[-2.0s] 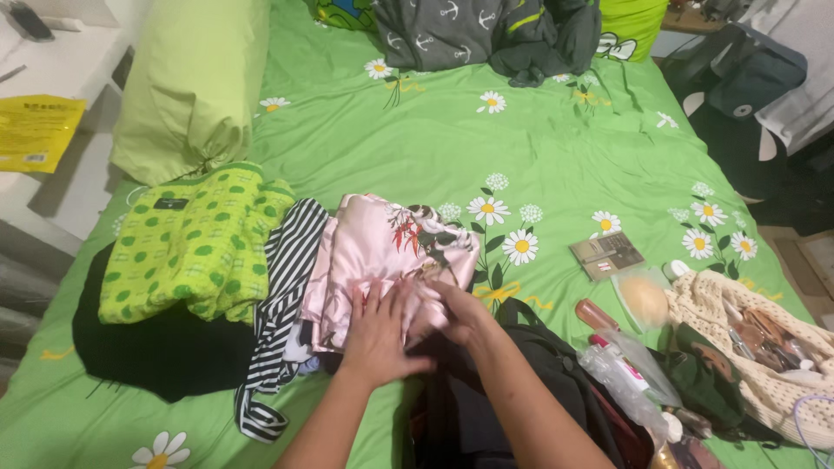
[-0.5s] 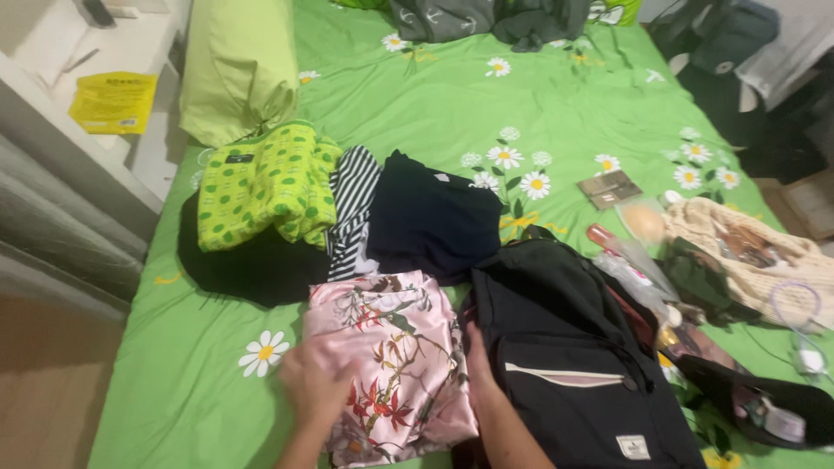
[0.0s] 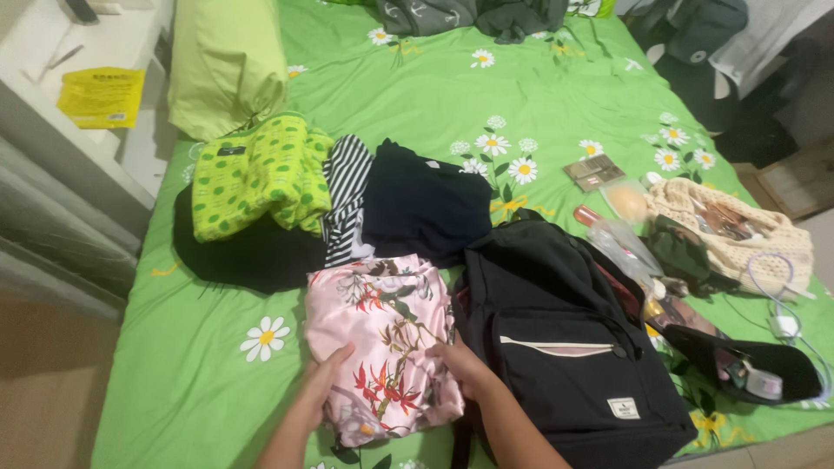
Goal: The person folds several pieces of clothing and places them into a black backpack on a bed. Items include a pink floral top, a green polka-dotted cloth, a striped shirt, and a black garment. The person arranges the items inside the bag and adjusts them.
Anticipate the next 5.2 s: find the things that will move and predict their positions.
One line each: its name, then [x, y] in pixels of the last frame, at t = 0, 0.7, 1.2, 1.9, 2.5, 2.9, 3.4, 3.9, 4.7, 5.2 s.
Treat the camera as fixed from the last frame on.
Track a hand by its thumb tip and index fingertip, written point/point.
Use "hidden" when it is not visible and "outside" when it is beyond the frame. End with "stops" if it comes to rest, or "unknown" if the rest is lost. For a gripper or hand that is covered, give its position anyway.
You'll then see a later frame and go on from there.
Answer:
pink floral satin top: [383, 347] [378, 351] [380, 355] [384, 352] [367, 341] [392, 260] [407, 215] [410, 220] [376, 190] [314, 336]
dark navy garment: [425, 205] [425, 205] [425, 205] [425, 205] [425, 205] [425, 205] [377, 270] [379, 273] [313, 357] [257, 428]
left hand: [351, 347]/[347, 352] [342, 354]/[328, 350] [319, 336]/[308, 340] [357, 352]/[351, 342] [347, 353]/[322, 345] [380, 255]/[366, 244] [443, 232]/[407, 242] [419, 209]/[418, 232] [339, 215]/[362, 202] [288, 368]/[307, 362]
right hand: [430, 352]/[440, 329] [425, 362]/[446, 337] [425, 354]/[445, 336] [426, 368]/[434, 329] [421, 360]/[434, 324] [466, 226]/[457, 184] [457, 187]/[486, 161] [466, 199]/[466, 214] [435, 187]/[431, 175] [367, 335]/[368, 336]

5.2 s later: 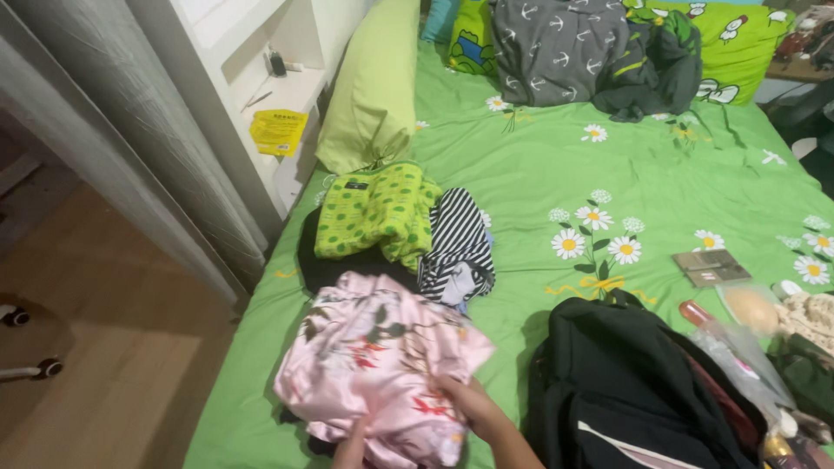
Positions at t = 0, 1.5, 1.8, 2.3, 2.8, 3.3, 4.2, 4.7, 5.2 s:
pink floral satin top: [380, 367] [408, 381] [408, 381] [408, 381] [408, 381] [408, 381] [408, 381] [408, 381] hidden
dark navy garment: [315, 440] hidden hidden hidden hidden outside hidden hidden hidden
green polka-dotted towel: [377, 215] [373, 211] [380, 199] [365, 152] [352, 249] [362, 282] [383, 390] [387, 396] [379, 397]
left hand: [359, 392]/[375, 391] [389, 210]/[378, 209] [363, 184]/[357, 185] [298, 44]/[316, 36] [268, 76]/[228, 6] [286, 178]/[323, 182] [325, 407]/[329, 395] [327, 401]/[305, 367] [418, 397]/[403, 350]
right hand: [436, 382]/[435, 383] [486, 336]/[529, 327] [471, 312]/[502, 293] [470, 256]/[477, 246] [489, 248]/[447, 260] [525, 246]/[446, 256] [454, 448]/[447, 442] [460, 417]/[480, 410] [436, 388]/[489, 374]

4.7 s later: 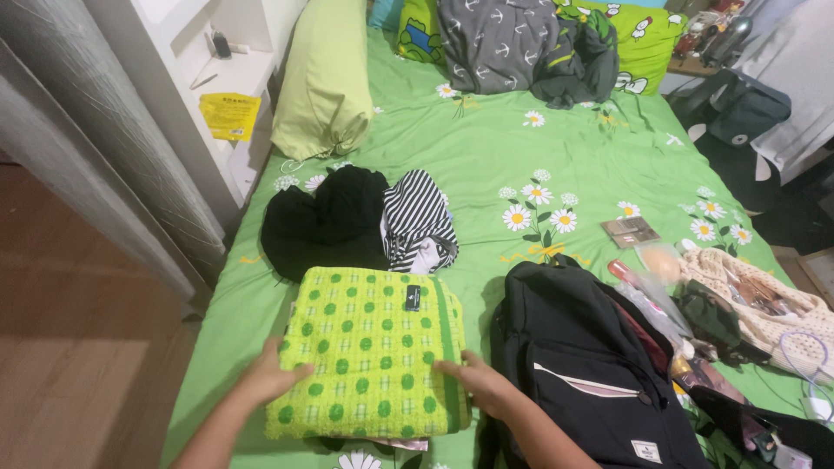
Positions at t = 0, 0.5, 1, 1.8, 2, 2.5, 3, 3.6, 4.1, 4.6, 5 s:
green polka-dotted towel: [371, 353] [364, 356] [369, 353] [352, 352] stops
black backpack with pink lining: [589, 371] [589, 371] [589, 371] [618, 343] [640, 326] [613, 303] [677, 238] [622, 264] [624, 317] [633, 342] [565, 350]
left hand: [312, 366]/[285, 339] [401, 348]/[383, 310] [399, 341]/[385, 312] [563, 349]/[527, 298] [616, 307]/[596, 274] [660, 229]/[672, 236] [688, 139]/[686, 139] [632, 342]/[609, 289] [597, 190]/[630, 171] [593, 269]/[597, 266] [511, 390]/[514, 363]
right hand: [438, 364]/[453, 359] [414, 342]/[460, 327] [439, 339]/[450, 349] [595, 294]/[605, 263] [624, 274]/[617, 265] [689, 352]/[671, 343] [752, 288]/[732, 285] [582, 342]/[556, 337] [545, 405]/[517, 403] [618, 276]/[596, 275] [593, 271]/[592, 262]

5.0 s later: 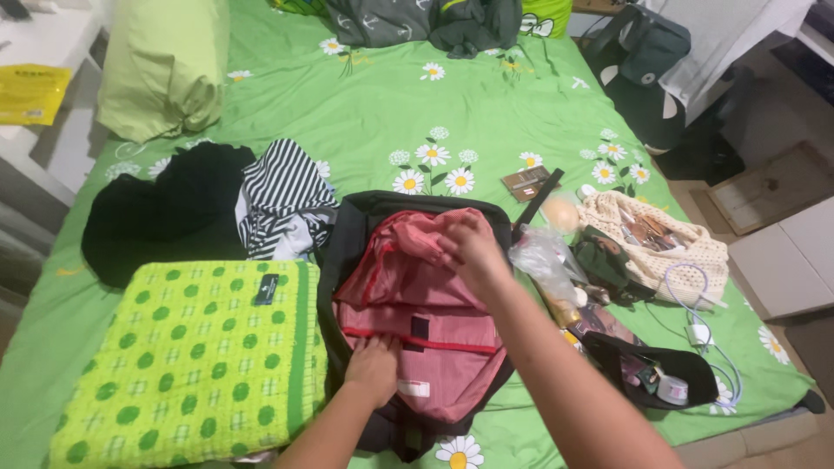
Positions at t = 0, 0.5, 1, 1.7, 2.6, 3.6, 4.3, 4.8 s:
green polka-dotted towel: [195, 361] [195, 361] [195, 361] [195, 361] [195, 361] [195, 361] [227, 353] [227, 351]
black backpack with pink lining: [420, 319] [436, 306] [452, 313] [472, 340] [495, 351] [454, 381] [430, 384] [432, 389]
left hand: [391, 364]/[396, 336] [420, 336]/[414, 274] [434, 272]/[425, 241] [440, 315]/[440, 295] [437, 275]/[431, 283] [374, 252]/[405, 286] [157, 398]/[176, 457] [202, 374]/[223, 386]
right hand: [456, 230]/[460, 220] [471, 279]/[465, 275] [488, 230]/[477, 218] [476, 288]/[476, 288] [488, 308]/[482, 277] [410, 281]/[405, 266] [382, 259]/[374, 251] [379, 267]/[371, 261]

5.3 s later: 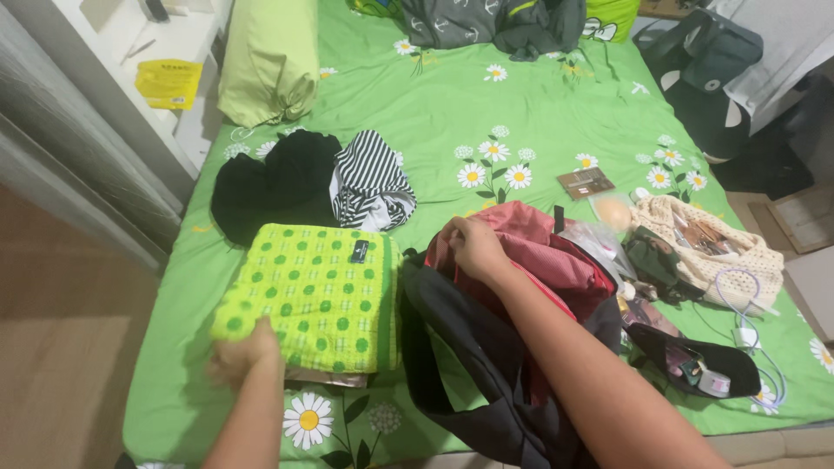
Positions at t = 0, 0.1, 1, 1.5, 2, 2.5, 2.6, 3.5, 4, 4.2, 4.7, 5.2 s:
pink floral satin top: [326, 378] [326, 378] [326, 378] [319, 306] [324, 312] hidden hidden [726, 277] [755, 278] [742, 340] [617, 299] [630, 380]
dark navy garment: hidden hidden hidden [293, 382] [330, 389] [352, 283] [383, 244] [573, 403] [598, 417] [568, 440] [593, 397] outside
green polka-dotted towel: [313, 300] [319, 295] [401, 225] stops
black backpack with pink lining: [508, 332] [506, 331] [507, 334] [505, 333] [507, 333] [521, 341] [516, 338] [521, 266] stops
left hand: [271, 299]/[225, 327] [285, 255]/[268, 271] [311, 260]/[268, 270] [292, 294]/[277, 306] [300, 302]/[316, 311] [255, 103]/[297, 93] [302, 57]/[343, 47] [562, 244]/[559, 252] [700, 181]/[643, 96] [725, 250]/[642, 189] [707, 313]/[666, 306] [616, 333]/[603, 331]
right hand: [455, 241]/[448, 235] [453, 242]/[447, 236] [450, 240]/[442, 237] [446, 244]/[438, 238] [449, 249]/[441, 245] [465, 254]/[463, 251] [476, 250]/[470, 248] [671, 289]/[628, 278] [701, 293]/[655, 279] [667, 313]/[624, 303] [602, 341]/[568, 339] [581, 388]/[553, 391]

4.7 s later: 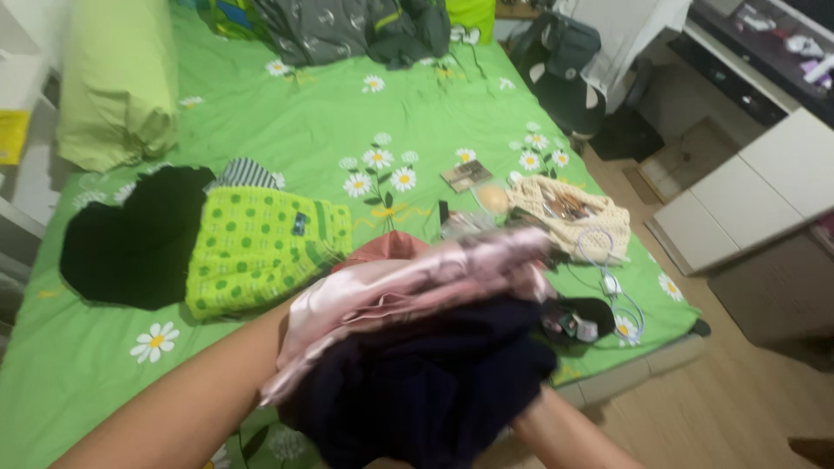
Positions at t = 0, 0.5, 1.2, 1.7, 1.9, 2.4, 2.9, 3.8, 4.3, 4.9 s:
pink floral satin top: [404, 289] [449, 359] [438, 362] [455, 306] [453, 310] [437, 361] [427, 355] [401, 360] [393, 410] [367, 405]
dark navy garment: [424, 378] [440, 465] outside [444, 407] [438, 413] outside [476, 458] [494, 355] [454, 370] [418, 400]
left hand: [478, 286]/[480, 285] [442, 317]/[452, 315] [489, 326]/[496, 313] [443, 304]/[452, 301] [436, 309]/[447, 308] [425, 307]/[438, 306] [437, 301]/[448, 301] [419, 308]/[429, 301] [413, 385]/[423, 362] [424, 322]/[417, 322]
right hand: [434, 325]/[412, 330] [437, 370]/[418, 379] [433, 397]/[418, 410] [436, 340]/[423, 350] [435, 342]/[421, 352] [458, 367]/[446, 375] [469, 300]/[454, 313] [478, 279]/[452, 304] [422, 359]/[432, 355] [397, 372]/[414, 361]

